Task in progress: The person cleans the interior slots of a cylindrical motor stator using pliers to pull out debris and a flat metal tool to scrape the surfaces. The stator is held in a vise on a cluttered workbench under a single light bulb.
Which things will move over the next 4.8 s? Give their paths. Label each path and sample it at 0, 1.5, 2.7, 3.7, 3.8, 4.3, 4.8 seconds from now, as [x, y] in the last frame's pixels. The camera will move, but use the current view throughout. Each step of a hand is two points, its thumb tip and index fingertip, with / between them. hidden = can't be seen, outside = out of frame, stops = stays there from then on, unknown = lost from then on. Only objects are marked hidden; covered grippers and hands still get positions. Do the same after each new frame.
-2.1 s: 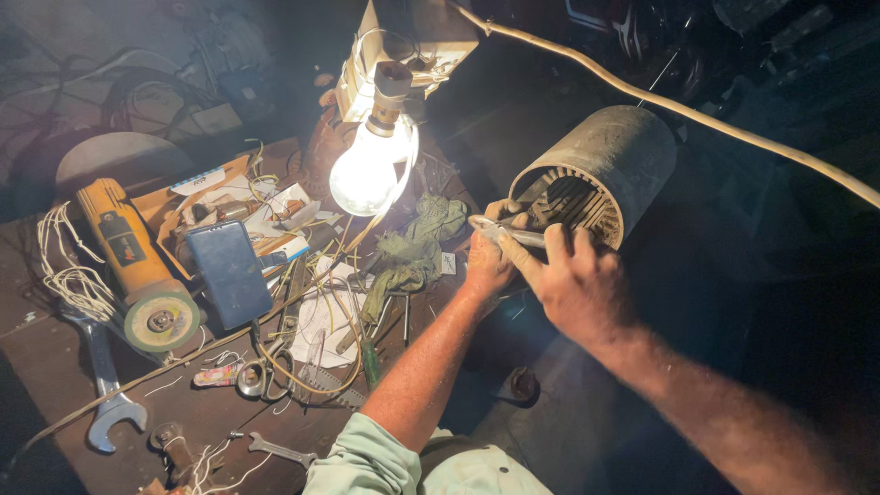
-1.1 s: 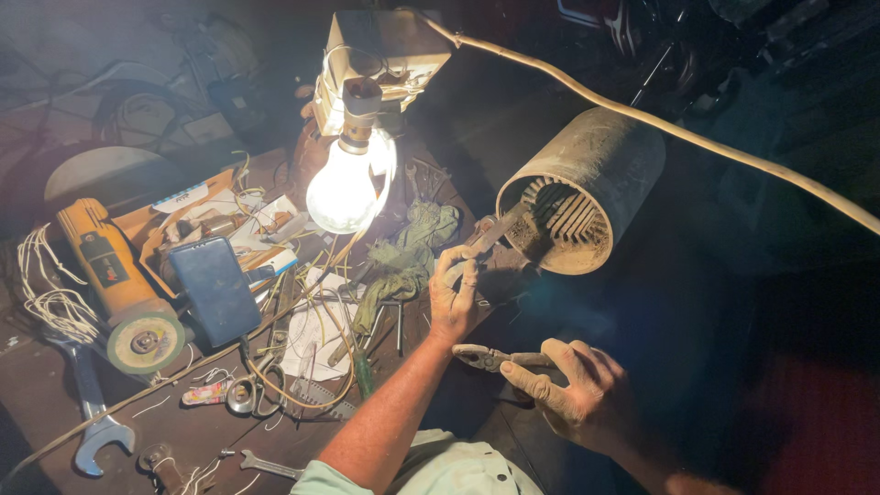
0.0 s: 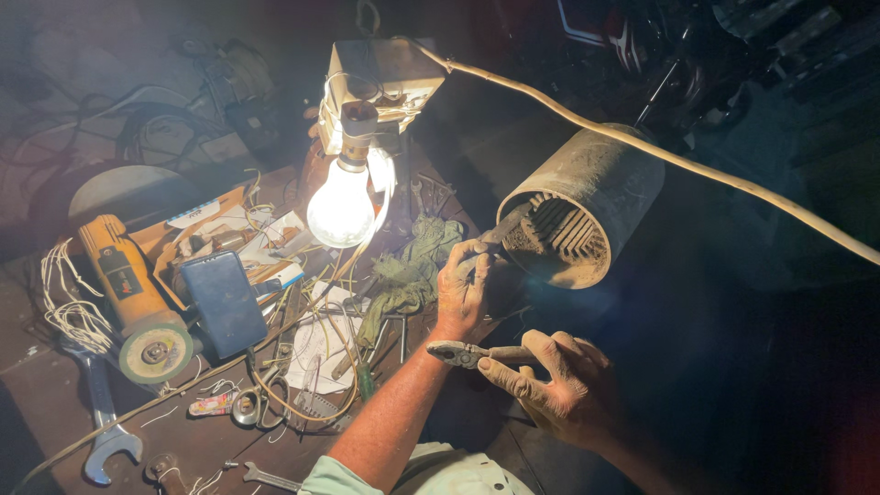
metal pliers: [485, 356] [609, 323] hidden [580, 329] [556, 349] [575, 348] [533, 356]
flat metal scraper blade: [499, 230] [458, 314] [476, 311] hidden hidden hidden [446, 311]
cylindrical motor stator: [582, 203] [582, 203] [560, 182] [603, 223] [602, 223] [583, 215] [583, 217]
rusty swivel vise: [495, 278] [495, 278] [456, 233] [531, 314] [529, 313] [499, 290] [473, 261]
left hand: [487, 258]/[499, 257] [427, 279]/[440, 292] [454, 277]/[433, 293] [522, 266]/[503, 229] [517, 258]/[509, 227] [477, 221]/[479, 197] [419, 319]/[406, 313]
right hand: [516, 368]/[482, 360] [610, 350]/[625, 312] [626, 210]/[624, 211] [539, 353]/[534, 339] [531, 367]/[526, 350] [557, 366]/[552, 344] [524, 365]/[521, 364]

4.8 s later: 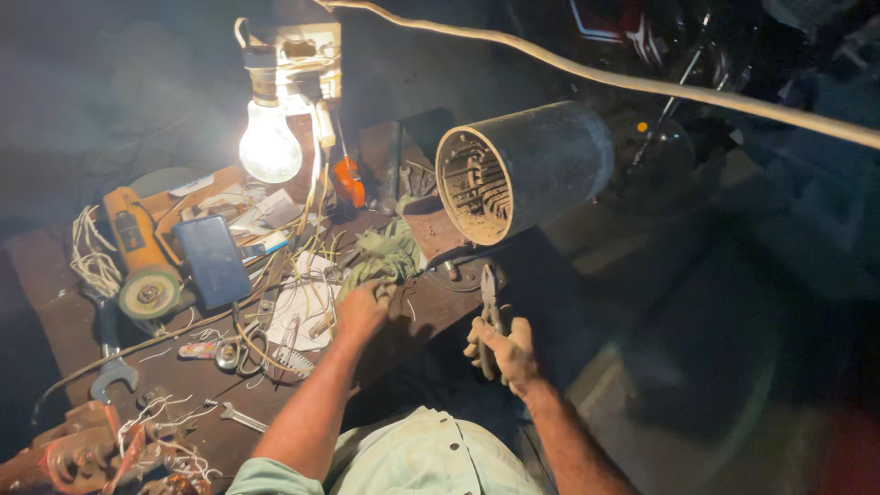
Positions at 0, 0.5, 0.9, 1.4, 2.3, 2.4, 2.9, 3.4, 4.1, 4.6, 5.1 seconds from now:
metal pliers: [490, 313] [443, 255] [433, 248] [435, 235] [417, 287] [432, 253] [426, 224] [426, 233] [424, 263] [434, 253] [379, 329]
flat metal scraper blade: [413, 275] [325, 339] [334, 336] [349, 331] stops
bunch of thin slot strips: hidden hidden hidden hidden [347, 236] [351, 246] [335, 252] [347, 238] [384, 235] stops
left hand: [394, 287]/[386, 283] [390, 343]/[395, 305] [373, 252]/[373, 247] [379, 251]/[384, 244] [359, 245]/[363, 250] [360, 255]/[364, 257] [347, 266]/[351, 266] [358, 248]/[358, 251] [381, 232]/[393, 244] [385, 229]/[395, 241] [397, 235]/[399, 240]
right hand: [479, 321]/[480, 323] [444, 270]/[433, 258] [427, 265]/[422, 249] [417, 242]/[421, 233] [411, 322]/[403, 307] [421, 268]/[423, 262] [414, 232]/[414, 215] [405, 248]/[404, 243] [408, 294]/[405, 279] [417, 279]/[417, 273] [373, 362]/[375, 357]

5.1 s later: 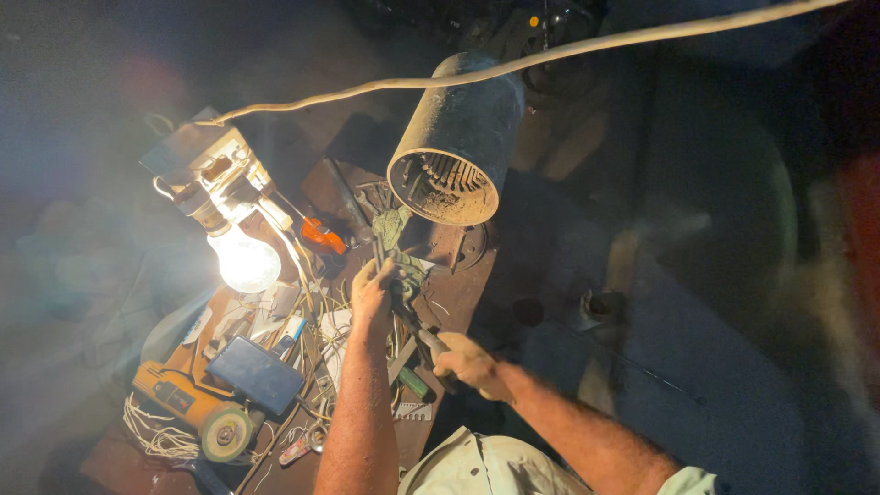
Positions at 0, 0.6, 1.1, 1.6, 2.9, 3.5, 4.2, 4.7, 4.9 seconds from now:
metal pliers: [426, 340] [418, 229] [420, 332] [415, 216] [425, 214] [397, 304] [422, 202] [395, 272] [403, 352]
bunch of thin slot strips: [378, 257] [372, 259] [365, 254] [354, 257] [354, 264] [358, 257] [353, 263] [360, 261] [362, 263]
left hand: [390, 255]/[394, 258] [377, 259]/[383, 266] [365, 253]/[374, 255] [360, 251]/[374, 254] [360, 252]/[372, 256] [357, 256]/[379, 260] [368, 258]/[370, 264] [369, 253]/[379, 257] [353, 258]/[378, 262]
right hand: [439, 368]/[438, 363] [418, 246]/[409, 247] [431, 358]/[431, 352] [427, 236]/[423, 228] [434, 235]/[429, 229] [408, 337]/[401, 332] [437, 224]/[423, 214] [402, 298]/[399, 298] [414, 389]/[404, 380]

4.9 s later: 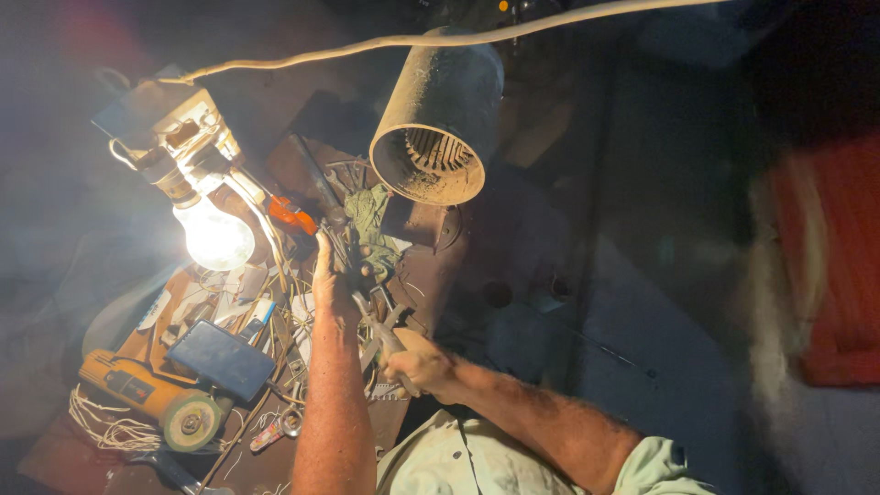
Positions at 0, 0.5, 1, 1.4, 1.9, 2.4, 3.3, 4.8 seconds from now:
metal pliers: [381, 334] [444, 283] [512, 303] [537, 333] [533, 312] [456, 220] [451, 229] [470, 188]
bunch of thin slot strips: [337, 245] [350, 256] [429, 318] [483, 332] hidden hidden hidden hidden
left hand: [328, 239]/[354, 243] [366, 255]/[369, 258] [445, 336]/[443, 329] [482, 335]/[465, 321] [411, 209]/[404, 205] [399, 220]/[401, 221] [397, 233]/[401, 233] [421, 231]/[429, 232]
right hand: [393, 371]/[382, 362] [461, 309]/[454, 306] [526, 330]/[510, 322] [549, 356]/[539, 350] [547, 342]/[529, 330] [461, 235]/[444, 225] [453, 244]/[446, 237] [475, 206]/[462, 193]

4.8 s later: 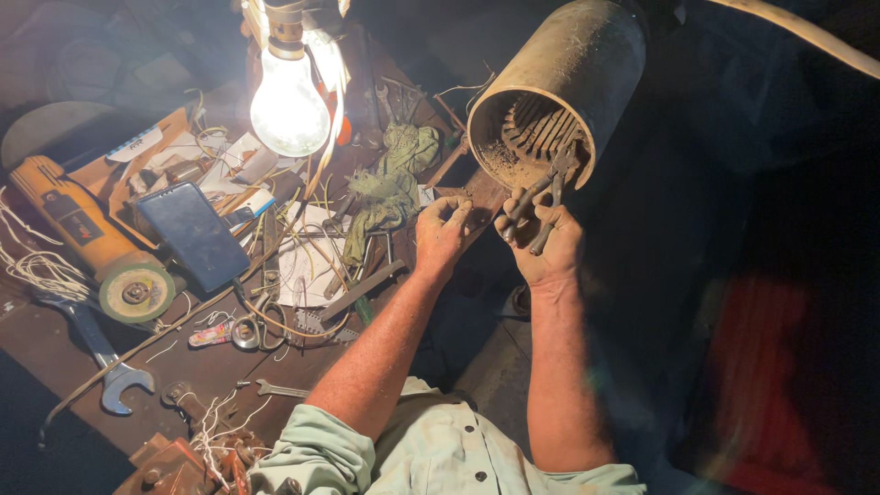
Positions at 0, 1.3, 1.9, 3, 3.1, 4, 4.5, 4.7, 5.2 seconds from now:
metal pliers: [546, 188] [608, 208] [629, 105] outside outside [622, 123] [612, 214] [551, 271] [521, 294]
rusty swivel vise: [467, 180] [459, 180] [452, 178] [449, 175] [451, 182] [461, 188] [457, 188] [478, 197] [478, 197]
left hand: [469, 203]/[473, 208] [535, 209]/[516, 186] [565, 209]/[552, 186] [540, 96]/[557, 120] [501, 99]/[520, 124] [579, 195]/[564, 189] [520, 165]/[501, 149] [512, 159]/[497, 154] [519, 160]/[506, 164]
right hand: [542, 209]/[533, 189] [585, 223]/[581, 212] [633, 114]/[623, 104] [596, 7]/outside [618, 7]/outside [635, 51]/[641, 30] [608, 235]/[590, 238] [540, 285]/[535, 294] [520, 307]/[504, 307]

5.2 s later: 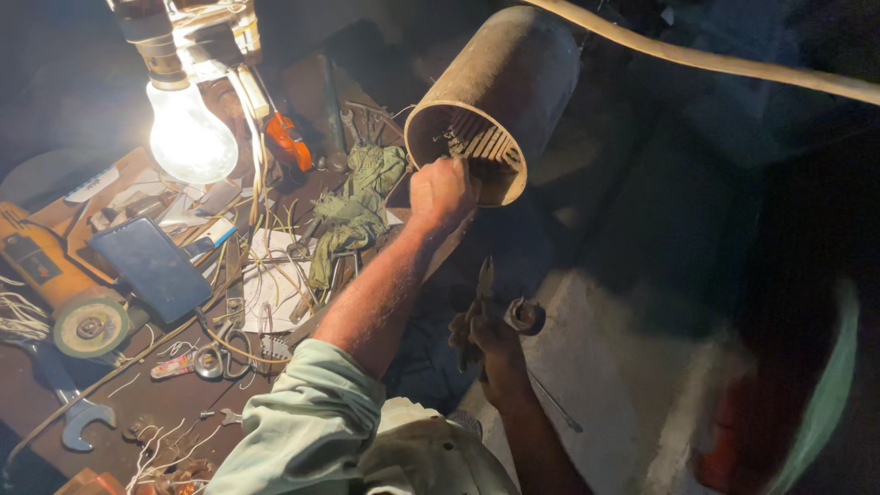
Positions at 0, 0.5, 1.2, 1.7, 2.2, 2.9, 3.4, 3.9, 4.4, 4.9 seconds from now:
metal pliers: [480, 305] [451, 206] [447, 196] [448, 187] hidden hidden [414, 312] [499, 357] [532, 384] [471, 322]
cylindrical motor stator: [492, 106] [492, 106] [492, 106] [492, 106] [492, 98] [489, 100] [483, 89] stops
long slot insulation strip: hidden hidden hidden hidden hidden hidden [409, 251] [516, 286] [548, 308] [462, 266]
left hand: [472, 171]/[461, 176] [370, 183]/[370, 199] [384, 200]/[373, 201] [390, 193]/[372, 184] [555, 166]/[566, 108] [540, 179]/[561, 107] [541, 160]/[542, 108] [529, 141]/[536, 105] [515, 156]/[528, 127] [496, 138]/[530, 124]
right hand: [478, 318]/[465, 320] [460, 204]/[438, 200] [450, 197]/[425, 195] [453, 187]/[436, 200] [445, 197]/[447, 191] [458, 189]/[447, 194] [397, 331]/[407, 342] [482, 375]/[492, 385] [516, 406]/[523, 406] [462, 337]/[460, 344]

